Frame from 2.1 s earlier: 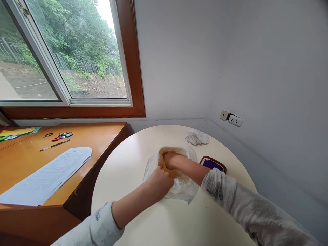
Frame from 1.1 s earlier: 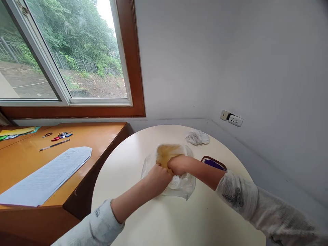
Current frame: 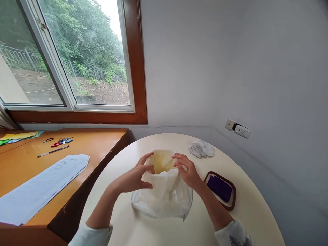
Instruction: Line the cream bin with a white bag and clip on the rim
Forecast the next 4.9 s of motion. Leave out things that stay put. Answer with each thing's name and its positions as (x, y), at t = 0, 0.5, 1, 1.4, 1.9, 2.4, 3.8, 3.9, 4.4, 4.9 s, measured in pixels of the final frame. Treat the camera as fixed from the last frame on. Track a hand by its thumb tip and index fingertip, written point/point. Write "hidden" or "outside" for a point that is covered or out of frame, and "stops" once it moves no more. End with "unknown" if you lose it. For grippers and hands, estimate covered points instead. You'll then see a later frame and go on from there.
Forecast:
cream plastic bin: (164, 172) (164, 171) (164, 174) (163, 174) (162, 173) (162, 173) (161, 174) (161, 174) (161, 174) (157, 160)
white plastic bag: (163, 192) (163, 190) (162, 193) (162, 194) (161, 193) (161, 194) (160, 195) (160, 195) (159, 196) (149, 177)
left hand: (152, 185)/(154, 177) (158, 152)/(158, 146) (156, 151)/(156, 152) (154, 150)/(153, 150) (156, 149)/(158, 152) (156, 149)/(156, 157) (150, 152)/(147, 152) (150, 154)/(146, 158) (150, 159)/(144, 164) (147, 149)/(140, 155)
right hand: (177, 162)/(174, 168) (178, 151)/(172, 147) (175, 158)/(177, 145) (176, 158)/(174, 146) (175, 160)/(172, 149) (174, 160)/(172, 148) (174, 159)/(170, 149) (174, 159)/(171, 150) (174, 159)/(171, 150) (165, 177)/(155, 169)

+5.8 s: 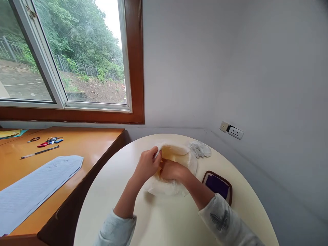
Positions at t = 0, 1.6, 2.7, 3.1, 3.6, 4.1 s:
cream plastic bin: (172, 163) (168, 174) (165, 172) (168, 171) (166, 171) (166, 171)
white plastic bag: (169, 181) (166, 193) (166, 189) (173, 189) (167, 185) (165, 186)
left hand: (160, 153)/(153, 159) (159, 155)/(152, 161) (157, 150)/(151, 158) (177, 159)/(178, 155) (180, 180)/(185, 170) (184, 208)/(185, 206)

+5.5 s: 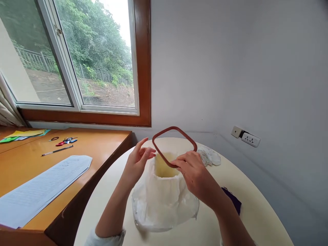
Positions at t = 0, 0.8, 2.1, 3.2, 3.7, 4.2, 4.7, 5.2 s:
cream plastic bin: (167, 180) (167, 180) (167, 180) (167, 180) (167, 180) (169, 179) (169, 185) (169, 187)
white plastic bag: (165, 198) (165, 198) (165, 198) (165, 198) (165, 198) (168, 199) (167, 207) (167, 210)
brown square bin rim: (174, 147) (164, 152) (168, 159) (169, 165) (169, 165) (169, 166) (170, 172) (169, 174)
left hand: (151, 148)/(149, 140) (153, 150)/(147, 137) (157, 153)/(153, 142) (162, 159)/(160, 150) (160, 159)/(160, 153) (156, 163)/(159, 153) (156, 165)/(160, 155) (156, 166)/(161, 156)
right hand: (185, 167)/(171, 166) (188, 158)/(184, 147) (184, 163)/(185, 152) (184, 163)/(182, 157) (184, 164)/(181, 159) (184, 165)/(181, 161) (183, 164)/(180, 156) (183, 165)/(177, 156)

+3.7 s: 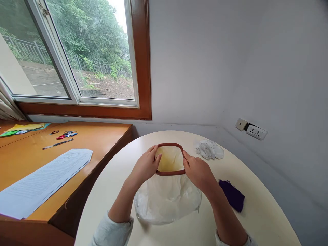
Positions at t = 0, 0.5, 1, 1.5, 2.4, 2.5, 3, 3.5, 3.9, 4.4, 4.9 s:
cream plastic bin: (170, 173) (170, 174) (170, 180) (170, 181) (170, 182) (171, 182) (170, 182) (171, 183) stops
white plastic bag: (168, 194) (168, 195) (167, 204) (168, 207) (168, 206) (169, 206) (169, 207) (169, 210) stops
brown square bin rim: (170, 159) (170, 160) (171, 167) (170, 169) (171, 169) (171, 169) (171, 169) stops
left hand: (160, 153)/(160, 146) (155, 157)/(160, 146) (156, 160)/(160, 149) (156, 160)/(161, 150) (156, 162)/(161, 150) (156, 162)/(161, 150) (156, 162)/(161, 150) (156, 163)/(162, 153) (158, 164)/(162, 153) unknown

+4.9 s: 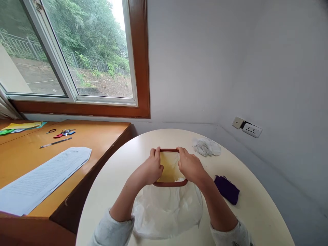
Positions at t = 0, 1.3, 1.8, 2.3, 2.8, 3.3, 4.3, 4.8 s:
cream plastic bin: (170, 180) hidden (200, 176) (233, 177) (241, 177) stops
white plastic bag: (168, 205) hidden (198, 193) (231, 194) (240, 192) (238, 189) stops
brown square bin rim: (170, 167) hidden (202, 160) (238, 161) (246, 160) stops
purple sock: (227, 189) (232, 198) (240, 226) (241, 234) (251, 230) (255, 237) (255, 242) (255, 242)
right hand: (183, 159)/(177, 150) (230, 209)/(227, 196) (248, 240)/(237, 227) (249, 243)/(235, 230) (253, 235)/(245, 220) (261, 242)/(253, 230) (179, 196)/(178, 181) unknown

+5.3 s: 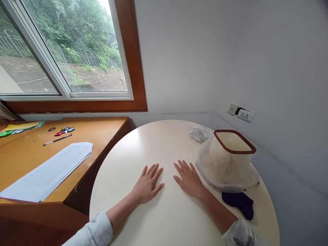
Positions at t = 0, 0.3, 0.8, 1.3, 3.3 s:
cream plastic bin: (231, 156) (231, 156) (231, 156) (230, 155) (162, 159)
white plastic bag: (227, 167) (227, 167) (227, 167) (225, 166) (167, 171)
brown square bin rim: (235, 141) (235, 141) (235, 141) (235, 141) (219, 138)

